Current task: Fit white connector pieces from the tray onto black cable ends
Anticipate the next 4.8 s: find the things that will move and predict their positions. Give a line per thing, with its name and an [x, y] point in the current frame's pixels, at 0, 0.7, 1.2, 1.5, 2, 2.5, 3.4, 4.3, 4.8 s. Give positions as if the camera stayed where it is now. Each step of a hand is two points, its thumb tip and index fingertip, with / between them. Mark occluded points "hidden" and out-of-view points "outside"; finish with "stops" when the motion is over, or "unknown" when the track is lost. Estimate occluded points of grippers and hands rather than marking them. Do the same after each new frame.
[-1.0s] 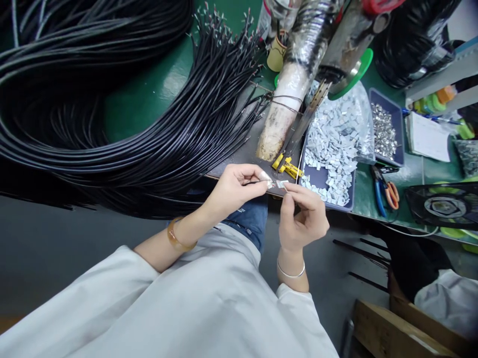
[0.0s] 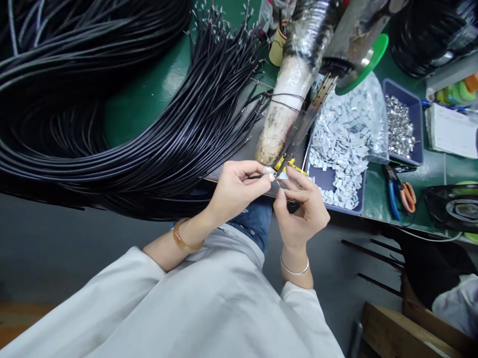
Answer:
black cable: [255, 177] [255, 178] [255, 191] hidden hidden hidden hidden hidden hidden
white connector piece: [282, 175] [282, 178] [281, 194] hidden hidden hidden hidden hidden hidden
black cable: hidden hidden hidden hidden [224, 142] [256, 193] [258, 194] [253, 184] [252, 181]
white connector piece: hidden hidden hidden hidden hidden [308, 194] [276, 190] [279, 190] [278, 183]
left hand: [273, 179]/[274, 182] [273, 180]/[273, 186] [271, 195]/[272, 202] [242, 163]/[245, 162] [233, 154]/[229, 150] [277, 201]/[271, 199] [285, 207]/[267, 216] [275, 192]/[267, 193] [276, 189]/[274, 191]
right hand: [279, 191]/[280, 191] [279, 186]/[279, 187] [339, 201]/[339, 202] [334, 175]/[336, 178] [324, 174]/[327, 178] [311, 195]/[317, 204] [281, 198]/[277, 197] [283, 204]/[284, 203] [283, 196]/[284, 195]

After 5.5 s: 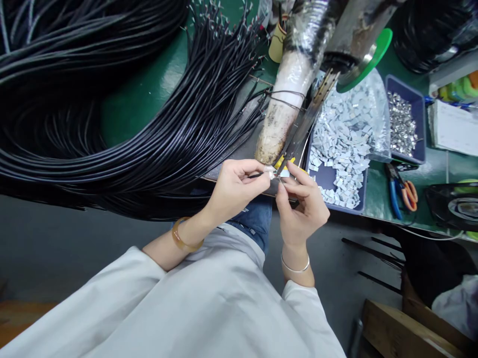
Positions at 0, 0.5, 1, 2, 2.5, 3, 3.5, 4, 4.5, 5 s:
black cable: [254, 175] [254, 176] [254, 182] [253, 181] [253, 174] [253, 204] hidden hidden hidden hidden
white connector piece: [284, 173] [283, 173] [282, 182] [280, 180] [283, 174] [277, 209] hidden hidden hidden hidden
black cable: hidden hidden hidden hidden hidden hidden hidden [188, 127] [268, 200] [260, 193]
white connector piece: hidden hidden hidden hidden hidden hidden hidden hidden [311, 190] [280, 190]
left hand: [276, 177]/[276, 181] [273, 178]/[274, 181] [272, 187]/[274, 189] [270, 184]/[272, 188] [274, 178]/[275, 181] [265, 208]/[266, 217] [236, 145]/[245, 144] [193, 154]/[185, 141] [285, 213]/[276, 203] [278, 197]/[265, 213]
right hand: [279, 188]/[279, 187] [277, 186]/[278, 185] [346, 202]/[356, 198] [284, 190]/[285, 194] [279, 186]/[279, 189] unknown

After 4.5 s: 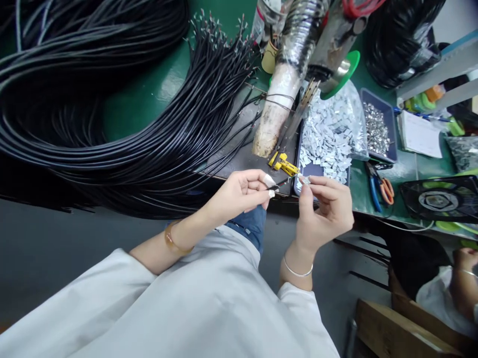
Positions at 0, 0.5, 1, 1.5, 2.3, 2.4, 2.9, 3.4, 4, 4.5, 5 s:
black cable: [265, 189] [258, 183] [258, 184] [253, 187] [251, 176] [251, 176] [255, 179] [252, 177] [252, 172] stops
white connector piece: [302, 179] [275, 181] [274, 180] [276, 179] [276, 180] [278, 178] [273, 177] [273, 179] [276, 174] [276, 169] [276, 169]
left hand: [280, 199]/[272, 192] [274, 186]/[262, 201] [280, 190]/[260, 206] [271, 190]/[263, 193] [269, 184]/[264, 189] [270, 182]/[261, 190] [271, 187]/[259, 192] [271, 187]/[265, 191] [270, 176]/[261, 184] [267, 173]/[263, 181] [268, 172]/[263, 180]
right hand: [305, 186]/[307, 189] [278, 186]/[275, 185] [274, 189]/[271, 187] [278, 185]/[276, 183] [283, 192]/[280, 187] [285, 189]/[282, 186] [273, 187]/[272, 184] [274, 192]/[275, 187] [274, 186]/[275, 184] [274, 182]/[275, 181] [273, 181]/[274, 181]

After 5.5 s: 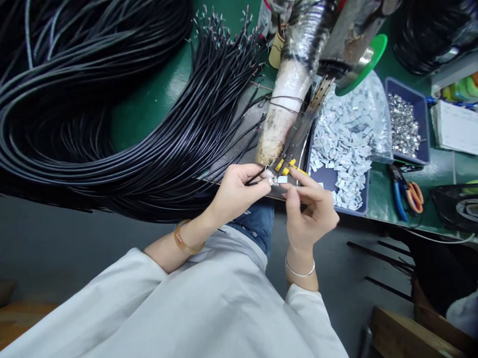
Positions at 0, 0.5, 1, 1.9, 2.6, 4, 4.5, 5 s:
black cable: [255, 178] [256, 178] [257, 178] [255, 206] hidden hidden hidden hidden
white connector piece: [282, 180] [282, 176] [283, 179] [281, 214] hidden hidden hidden hidden
black cable: hidden hidden hidden hidden [257, 196] [261, 202] [253, 188] [254, 182]
white connector piece: hidden hidden hidden hidden hidden [294, 187] [285, 187] [282, 180]
left hand: [272, 182]/[267, 190] [273, 180]/[268, 188] [272, 182]/[268, 190] [270, 207]/[250, 222] [273, 202]/[274, 199] [280, 211]/[280, 208] [274, 193]/[274, 195] [275, 185]/[277, 189]
right hand: [293, 192]/[295, 190] [285, 191]/[285, 192] [284, 189]/[285, 191] [377, 220]/[410, 215] [331, 175]/[333, 181] [298, 195]/[295, 196] [288, 199]/[292, 200] [281, 193]/[282, 192]

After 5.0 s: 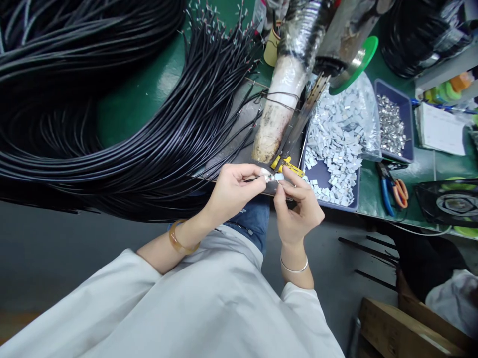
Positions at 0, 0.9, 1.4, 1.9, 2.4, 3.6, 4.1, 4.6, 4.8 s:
black cable: [251, 179] [250, 177] [251, 180] [251, 177] [256, 201] hidden hidden hidden hidden
white connector piece: [279, 177] [278, 175] [279, 179] [280, 175] [282, 206] hidden hidden hidden hidden
white connector piece: hidden hidden hidden hidden hidden hidden [294, 191] [279, 185] [278, 185]
left hand: [272, 182]/[274, 186] [269, 179]/[271, 183] [268, 182]/[265, 190] [268, 181]/[271, 183] [268, 201]/[266, 197] [257, 237]/[271, 213] [277, 198]/[278, 194] [276, 197]/[272, 197] [278, 199]/[273, 199]
right hand: [277, 190]/[278, 189] [279, 185]/[281, 183] [289, 191]/[292, 189] [277, 188]/[280, 188] [377, 233]/[398, 241] [330, 172]/[333, 177] [293, 197]/[293, 199] [280, 193]/[278, 191] [286, 191]/[282, 193]

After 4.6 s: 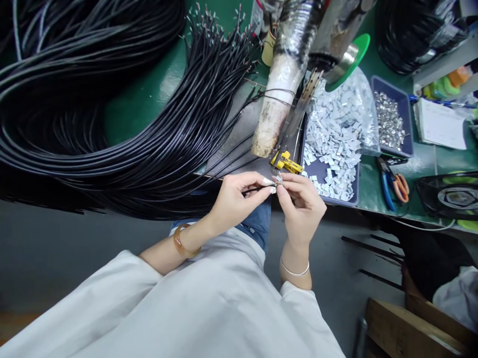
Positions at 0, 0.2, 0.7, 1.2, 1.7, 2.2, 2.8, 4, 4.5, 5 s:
black cable: [255, 189] [258, 192] [256, 190] [253, 194] [254, 191] [254, 194] [253, 190] [248, 179] [251, 175] [251, 170]
white connector piece: [278, 179] [278, 179] [277, 178] [276, 182] [274, 181] [272, 181] [271, 183] [277, 178] [276, 173] [277, 167]
left hand: [275, 190]/[272, 191] [277, 192]/[272, 193] [286, 191]/[271, 191] [278, 197]/[272, 196] [271, 191]/[266, 197] [267, 191]/[267, 199] [268, 193]/[269, 197] [270, 182]/[271, 186] [272, 178]/[272, 179] [269, 170]/[267, 177]

